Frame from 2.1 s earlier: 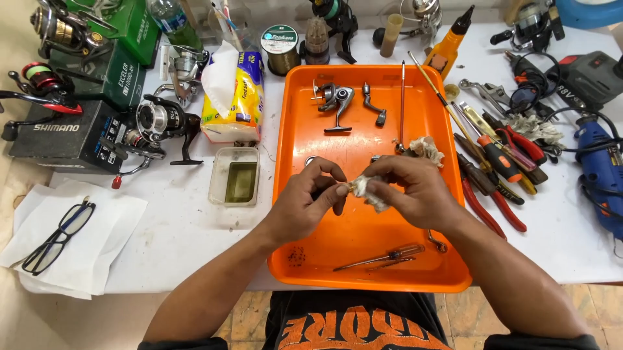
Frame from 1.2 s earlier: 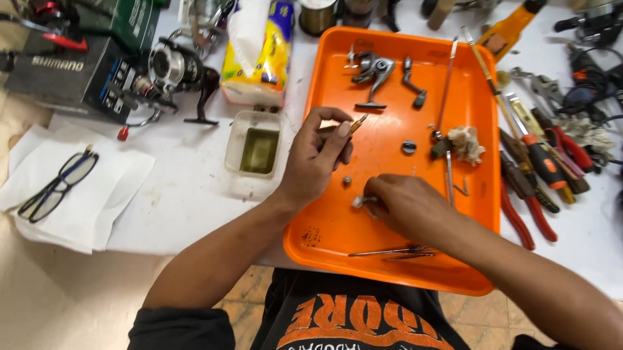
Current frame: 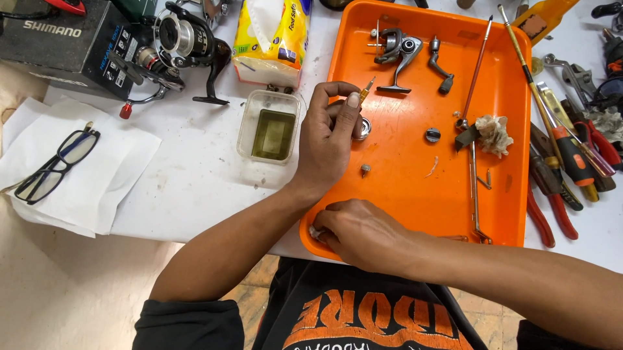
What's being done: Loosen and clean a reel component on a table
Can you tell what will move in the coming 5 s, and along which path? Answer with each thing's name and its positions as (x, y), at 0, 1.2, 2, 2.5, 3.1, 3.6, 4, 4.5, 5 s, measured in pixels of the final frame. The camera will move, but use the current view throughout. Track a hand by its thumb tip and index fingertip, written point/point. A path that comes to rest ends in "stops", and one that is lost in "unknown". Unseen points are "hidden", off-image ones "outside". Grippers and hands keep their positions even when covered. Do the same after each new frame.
small black and orange screwdriver: (358, 100) (213, 78) (158, 146) (264, 193) (277, 178) (289, 178) (206, 102) (285, 191) (287, 189)
stained white rag: (316, 232) (287, 209) (266, 186) (321, 216) (346, 204) (313, 240) (273, 258) (311, 216) (314, 248)
left hand: (354, 100)/(360, 94) (200, 57)/(217, 41) (185, 137)/(182, 154) (291, 199)/(298, 188) (300, 189)/(302, 163) (308, 191)/(308, 167) (247, 99)/(228, 123) (308, 204)/(290, 202) (309, 204)/(292, 204)
right hand: (322, 235)/(321, 232) (292, 206)/(286, 200) (269, 207)/(269, 196) (324, 219)/(321, 213) (349, 201)/(350, 199) (314, 233)/(312, 231) (270, 246)/(289, 247) (326, 221)/(331, 227) (317, 249)/(312, 248)

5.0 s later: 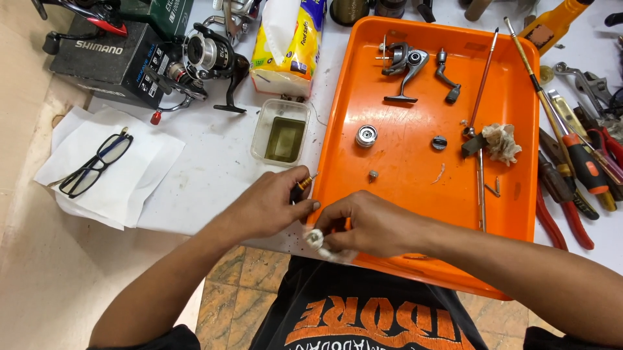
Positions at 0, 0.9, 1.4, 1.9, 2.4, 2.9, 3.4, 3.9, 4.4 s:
small black and orange screwdriver: (299, 189) (264, 231) (261, 207) (339, 166) (377, 141) (387, 162) (389, 167) (392, 171) hidden
stained white rag: (321, 244) (382, 196) (421, 186) (436, 201) (428, 158) (428, 166) (421, 169) (444, 155) (431, 167)
left hand: (319, 204)/(303, 203) (285, 234)/(297, 250) (282, 215)/(270, 236) (379, 186)/(368, 176) (415, 156)/(399, 155) (399, 185)/(421, 165) (397, 182)/(416, 165) (406, 181)/(408, 165) (408, 177)/(414, 168)
right hand: (324, 245)/(320, 244) (390, 201)/(385, 189) (427, 188)/(416, 178) (434, 187)/(413, 180) (435, 176)/(427, 150) (422, 173)/(414, 144) (430, 173)/(427, 149) (448, 158)/(446, 156) (429, 172)/(422, 163)

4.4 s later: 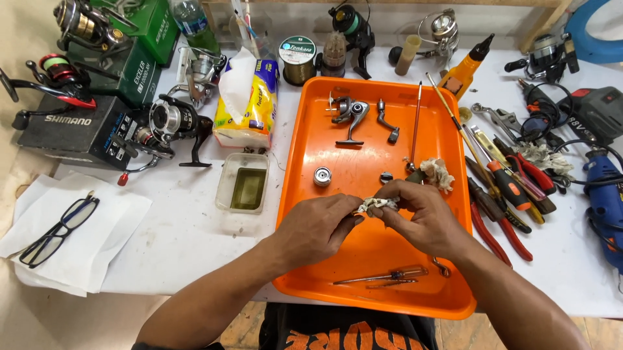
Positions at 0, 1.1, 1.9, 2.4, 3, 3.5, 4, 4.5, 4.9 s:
small black and orange screwdriver: hidden (316, 183) (343, 202) (339, 201) (344, 207) (346, 214) (346, 213) (347, 214) (336, 204)
stained white rag: (377, 205) (403, 184) (406, 172) (380, 247) stops
left hand: (359, 216)/(363, 207) (328, 188)/(326, 174) (352, 212)/(358, 195) (343, 204)/(351, 189) (351, 213)/(359, 197) (355, 219)/(365, 196) (353, 221)/(360, 202) (356, 221)/(364, 200) (347, 211)/(352, 191)
right hand: (377, 209)/(370, 202) (399, 186)/(398, 182) (399, 174)/(387, 163) (397, 207)/(381, 181) (392, 196)/(386, 182) (376, 207)/(372, 212) (376, 209)/(373, 211) (380, 207)/(387, 223) (393, 192)/(391, 196)

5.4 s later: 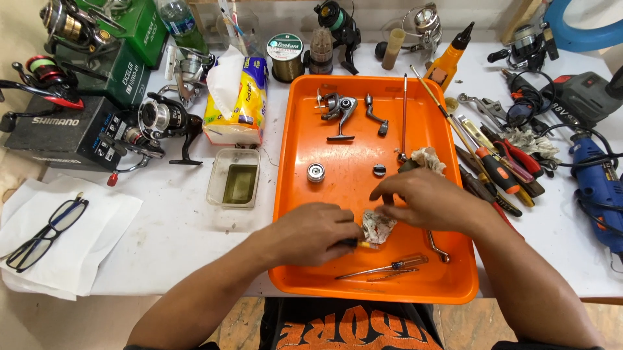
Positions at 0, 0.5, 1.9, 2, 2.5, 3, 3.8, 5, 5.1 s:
small black and orange screwdriver: (350, 243) (346, 254) (337, 256) stops
crumpled brownish rag: (428, 159) (428, 159) (428, 159) (428, 159) (428, 159) (428, 159) (431, 140) (340, 163) (340, 163)
silver reel spool: (315, 172) (315, 172) (332, 181) (331, 181) (332, 189) (321, 176) (334, 182) (334, 191) (335, 190)
left hand: (354, 251)/(355, 237) (351, 261)/(353, 245) (340, 205)/(338, 163) (340, 206)/(337, 160) (342, 211)/(343, 175) (331, 191)/(329, 161) (341, 198)/(342, 169) (349, 210)/(343, 178) (346, 206)/(344, 180)
right hand: (381, 207)/(373, 200) (371, 194)/(365, 195) (368, 182)/(372, 183) (366, 208)/(369, 198) (381, 209)/(375, 196) (420, 135)/(423, 131) (433, 143)/(430, 133) (435, 126)/(434, 144) (478, 98)/(455, 124)

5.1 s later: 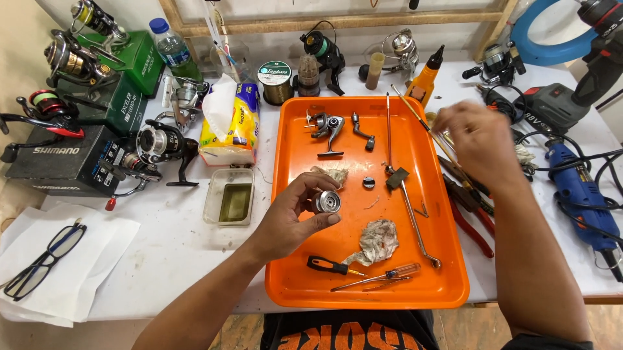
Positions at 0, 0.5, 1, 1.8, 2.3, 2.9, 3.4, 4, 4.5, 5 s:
stained white rag: (377, 241) (377, 241) (377, 241) (377, 241) (371, 246) (366, 233) (366, 233) (366, 217) (355, 218) (355, 218)
silver reel spool: (327, 202) (330, 206) (326, 205) (318, 195) (312, 186) (317, 191) (323, 196) (325, 196) (328, 203) (331, 207)
left hand: (337, 216)/(334, 192) (339, 220)/(338, 196) (338, 219)/(334, 196) (329, 210)/(321, 184) (323, 201)/(313, 174) (331, 204)/(319, 173) (336, 212)/(328, 181) (335, 212)/(328, 183) (339, 219)/(332, 190) (340, 225)/(335, 195)
right hand: (452, 112)/(434, 136) (470, 134)/(480, 140) (491, 144)/(491, 145) (421, 145)/(417, 144) (383, 240)/(372, 231) (372, 196)/(368, 192) (372, 207)/(368, 200) (381, 210)/(375, 207) (387, 287)/(400, 291) (380, 286)/(393, 288)

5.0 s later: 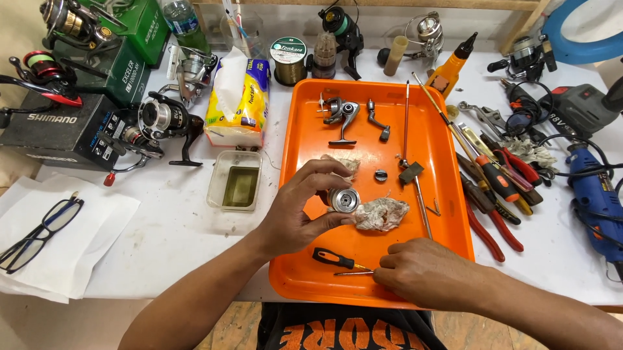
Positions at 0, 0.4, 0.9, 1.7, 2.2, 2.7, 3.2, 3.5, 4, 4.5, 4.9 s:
clear-handled screwdriver: (368, 273) (366, 274) (368, 274) (387, 272) stops
left hand: (351, 219)/(349, 187) (351, 224)/(346, 192) (352, 228)/(347, 194) (350, 222)/(342, 187) (355, 220)/(349, 188) (354, 218)/(355, 192) (354, 223)/(350, 195) (356, 221)/(353, 198) (350, 216)/(352, 202) (348, 214)/(352, 199) (354, 220)/(353, 193)
right hand: (383, 281)/(397, 284) (387, 274)/(403, 279) (381, 285)/(398, 287) (372, 195)/(361, 191) (369, 210)/(360, 200) (365, 208)/(360, 204) (359, 208)/(360, 209) (358, 208)/(359, 211) (358, 212)/(359, 212) (360, 210)/(358, 209) (363, 208)/(364, 205)

